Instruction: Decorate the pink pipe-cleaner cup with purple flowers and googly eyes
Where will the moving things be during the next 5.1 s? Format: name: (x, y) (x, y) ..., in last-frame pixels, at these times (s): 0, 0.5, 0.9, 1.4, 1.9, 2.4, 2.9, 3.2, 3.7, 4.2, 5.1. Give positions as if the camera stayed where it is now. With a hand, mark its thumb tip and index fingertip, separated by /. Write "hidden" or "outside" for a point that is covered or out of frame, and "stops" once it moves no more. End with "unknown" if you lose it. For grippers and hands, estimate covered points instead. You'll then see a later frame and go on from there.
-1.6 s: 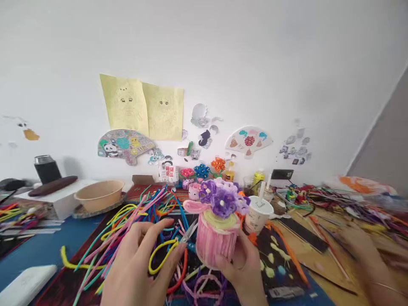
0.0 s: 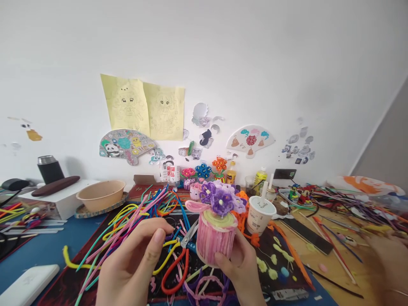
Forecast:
pink pipe-cleaner cup with purple flowers: (216, 227) (212, 227) (211, 229) (211, 231) (209, 232) (215, 231) (228, 223) (224, 222) (217, 214) (210, 216) (210, 221)
left hand: (165, 233)/(164, 233) (158, 220)/(163, 223) (141, 212)/(147, 211) (122, 201)/(127, 199) (112, 196)/(114, 196) (151, 221)/(150, 228) (189, 225)/(193, 225) (196, 219)/(197, 218) (192, 211)/(188, 213) (187, 210)/(183, 205) (177, 210)/(176, 211)
right hand: (213, 253)/(218, 226) (207, 255)/(214, 230) (206, 254)/(213, 229) (209, 259)/(211, 234) (211, 260)/(211, 232) (216, 259)/(218, 232) (224, 249)/(229, 225) (220, 249)/(227, 223) (211, 241)/(223, 217) (207, 246)/(219, 213) (204, 256)/(218, 221)

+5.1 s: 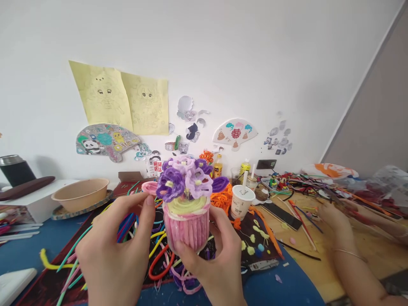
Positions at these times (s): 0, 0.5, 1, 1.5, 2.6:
pink pipe-cleaner cup with purple flowers: (187, 209) (188, 214) (188, 213) (193, 216) (198, 217)
left hand: (151, 201)/(152, 203) (147, 208)/(144, 199) (144, 208)/(143, 197) (150, 205)/(151, 201) (140, 204)/(140, 200)
right hand: (179, 241)/(195, 209) (179, 254)/(194, 214) (181, 257)/(192, 213) (184, 255)/(197, 215) (189, 249)/(201, 215)

